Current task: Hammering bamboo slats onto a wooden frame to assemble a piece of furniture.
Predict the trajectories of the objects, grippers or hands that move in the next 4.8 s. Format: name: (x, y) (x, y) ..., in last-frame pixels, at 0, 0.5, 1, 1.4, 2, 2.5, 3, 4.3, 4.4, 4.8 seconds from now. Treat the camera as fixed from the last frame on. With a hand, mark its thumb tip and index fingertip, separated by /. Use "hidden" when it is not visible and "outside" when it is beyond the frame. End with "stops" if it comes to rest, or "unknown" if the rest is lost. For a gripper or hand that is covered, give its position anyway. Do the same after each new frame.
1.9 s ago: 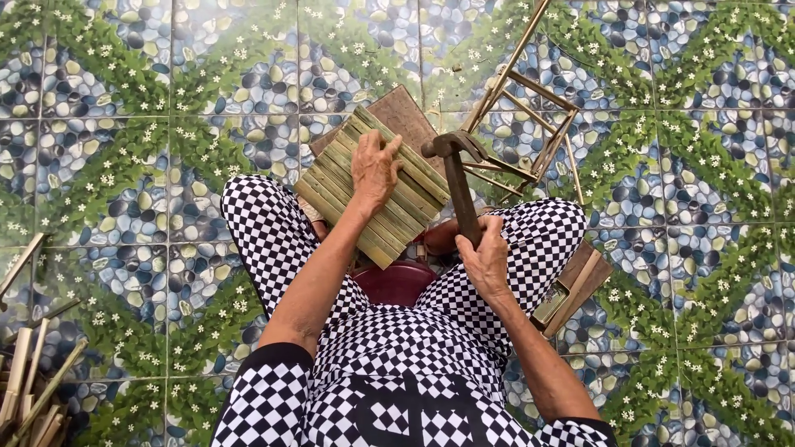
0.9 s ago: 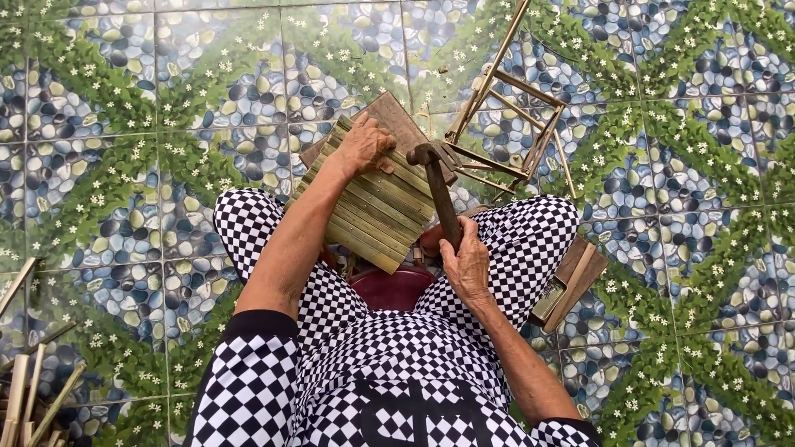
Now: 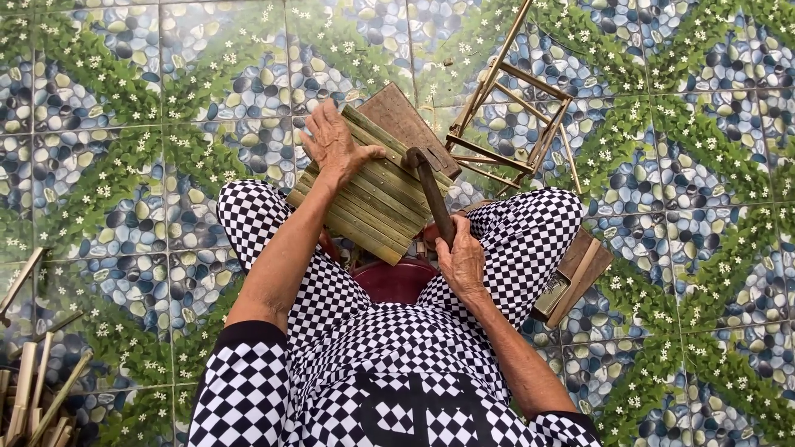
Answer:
square bamboo slat panel: (368, 185) (374, 188) (378, 189) (371, 181) (353, 155) (400, 179) (401, 181) (399, 181) (400, 182) (392, 187)
claw hammer with dark wooden handle: (434, 196) (432, 196) (435, 192) (449, 179) (485, 174) (439, 178) (422, 174) (417, 175) (419, 175) (453, 166)
left hand: (385, 154)/(335, 104) (360, 142)/(342, 138) (361, 142)/(346, 136) (356, 134)/(340, 130) (316, 114)/(298, 116) (356, 153)/(341, 161) (353, 154)/(342, 164) (350, 156)/(338, 165) (349, 155)/(339, 165) (343, 153)/(335, 157)
right hand: (439, 240)/(447, 222) (436, 239)/(446, 219) (436, 238)/(447, 217) (449, 227)/(462, 209) (476, 223)/(491, 206) (442, 224)/(453, 205) (432, 215)/(439, 196) (426, 216)/(435, 203) (426, 217)/(434, 203) (453, 210)/(462, 195)

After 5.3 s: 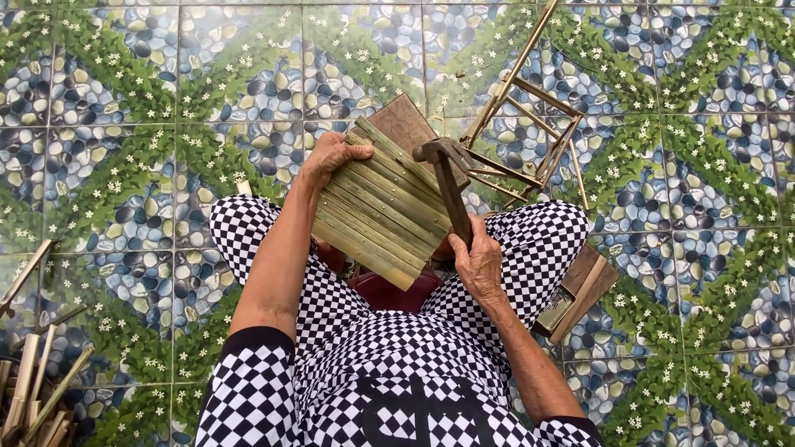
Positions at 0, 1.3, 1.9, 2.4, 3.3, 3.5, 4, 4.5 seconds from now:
square bamboo slat panel: (383, 204) (374, 198) (375, 200) (375, 199) (373, 203) (370, 206) (368, 210) (347, 222)
claw hammer with dark wooden handle: (452, 194) (438, 146) (441, 150) (441, 129) (424, 127) (425, 130) (429, 148) (411, 154)
left hand: (376, 154)/(365, 150) (387, 153)/(399, 127) (395, 152)/(402, 133) (364, 186)/(332, 152) (352, 203)/(341, 205) (351, 207)/(338, 213) (348, 209)/(334, 216) (325, 222)/(312, 230)
right hand: (452, 234)/(461, 219) (429, 199)/(450, 187) (433, 197)/(451, 186) (437, 178)/(449, 170) (426, 166)/(436, 160) (418, 174)/(431, 168) (414, 183)/(429, 177) (394, 191)/(412, 187)

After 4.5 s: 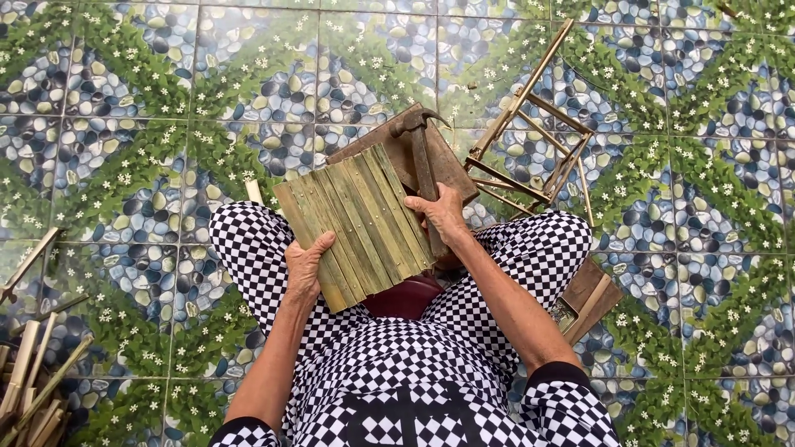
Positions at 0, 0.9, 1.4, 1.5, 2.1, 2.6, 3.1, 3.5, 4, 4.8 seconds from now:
square bamboo slat panel: (355, 227) (361, 216) (361, 216) (361, 216) (363, 218) (361, 200) (368, 192) (371, 190) stops
claw hammer with dark wooden handle: (422, 164) (448, 193) (436, 212) (437, 209) (439, 206) (443, 197) (444, 183) (440, 179) (439, 173) (436, 193)
left hand: (333, 226)/(320, 233) (337, 223)/(325, 229) (342, 220)/(328, 223) (342, 218)/(328, 221) (336, 225)/(324, 228) (343, 201)/(328, 203) (352, 196)/(338, 199) (357, 191)/(340, 196) stops
right hand: (403, 199)/(421, 196) (451, 229)/(459, 236) (442, 243)/(449, 236) (443, 242)/(450, 235) (446, 243)/(454, 238) (450, 235)/(458, 229) (446, 222)/(455, 216) (443, 217)/(452, 209) (447, 214)/(457, 202) (448, 231)/(457, 220)

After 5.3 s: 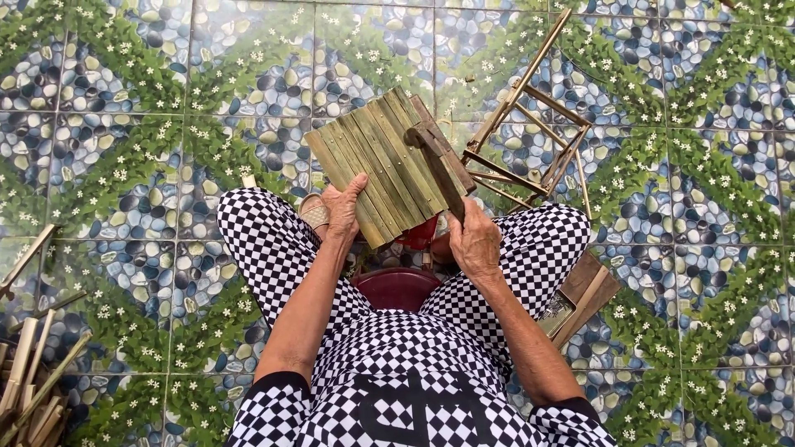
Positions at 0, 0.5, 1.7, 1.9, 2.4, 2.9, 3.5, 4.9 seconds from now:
square bamboo slat panel: (383, 166) (383, 168) (385, 165) (384, 166) (390, 167) (390, 168) (388, 166) (362, 198)
claw hammer with dark wooden handle: (443, 175) (439, 174) (447, 173) (449, 173) (399, 203) (409, 198) (430, 187) (436, 179)
left hand: (368, 168)/(355, 173) (371, 165)/(357, 166) (364, 167)/(357, 168) (354, 178)/(348, 169) (349, 180)/(351, 174) (350, 179)/(351, 177) (349, 181)/(350, 178) (326, 215)/(326, 214)
right hand: (447, 214)/(455, 206) (444, 214)/(452, 205) (455, 212)/(463, 209) (453, 213)/(463, 209) (411, 234)/(420, 230) (421, 231)/(428, 223) (438, 224)/(448, 217) (443, 215)/(449, 209)

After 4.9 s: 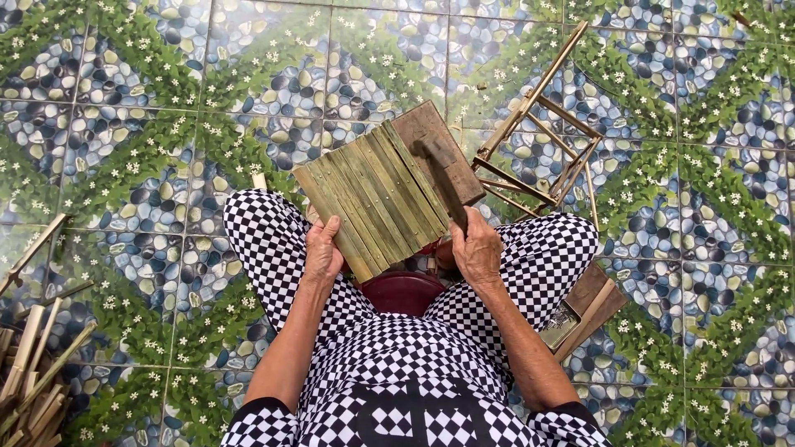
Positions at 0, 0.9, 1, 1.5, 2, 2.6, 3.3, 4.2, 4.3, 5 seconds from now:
square bamboo slat panel: (371, 201) (374, 185) (372, 188) (373, 183) (351, 192) (323, 167) (361, 161) (326, 177) (342, 178) (376, 184)
claw hammer with dark wooden handle: (446, 185) (470, 188) (457, 202) (468, 188) (463, 196) (445, 221) (479, 198) (434, 166) (450, 162) (471, 188)
left hand: (335, 216)/(335, 215) (335, 199)/(334, 199) (333, 201)/(332, 198) (332, 201)/(332, 198) (307, 207)/(307, 205) (278, 180)/(278, 177) (318, 155)/(318, 154) (279, 183)/(280, 181) (297, 180)/(297, 178) (333, 179)/(332, 178)
right hand: (452, 221)/(458, 215) (469, 224)/(479, 223) (460, 234)/(469, 234) (469, 223)/(477, 225) (462, 231)/(469, 238) (452, 254)/(458, 260) (475, 234)/(479, 244) (442, 205)/(451, 208) (457, 204)/(464, 207) (468, 228)/(473, 236)

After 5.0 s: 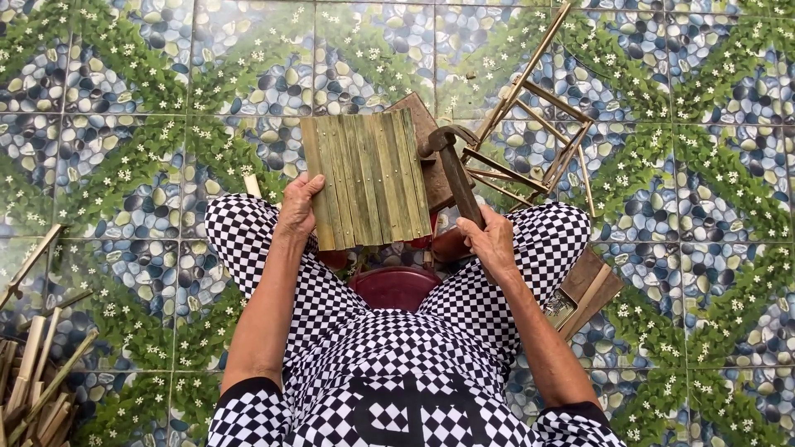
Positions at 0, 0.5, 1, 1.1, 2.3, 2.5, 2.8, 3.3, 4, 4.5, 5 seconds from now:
square bamboo slat panel: (365, 179) (366, 183) (368, 182) (367, 183) (370, 161) (368, 160) (362, 174) (363, 187) (364, 188) (366, 186) (361, 192)
claw hammer with dark wooden handle: (458, 179) (451, 187) (443, 188) (442, 185) (459, 178) (455, 171) (459, 180) (445, 187) (437, 190) (458, 183) (470, 189)
left hand: (321, 176)/(321, 175) (326, 177)/(326, 178) (327, 178)/(327, 179) (327, 178)/(327, 178) (328, 164)/(328, 164) (327, 165)/(327, 164) (320, 175)/(319, 174) (322, 190)/(322, 189) (324, 191)/(324, 190) (324, 190)/(324, 187) (318, 194)/(319, 188)
right hand: (457, 219)/(462, 227) (456, 224)/(466, 222) (450, 224)/(459, 218) (449, 221)/(458, 215) (461, 217)/(472, 218) (456, 211)/(466, 212) (461, 218)/(470, 220) (446, 221)/(458, 226) (444, 227)/(455, 225) (456, 222)/(469, 223) (462, 221)/(462, 234)

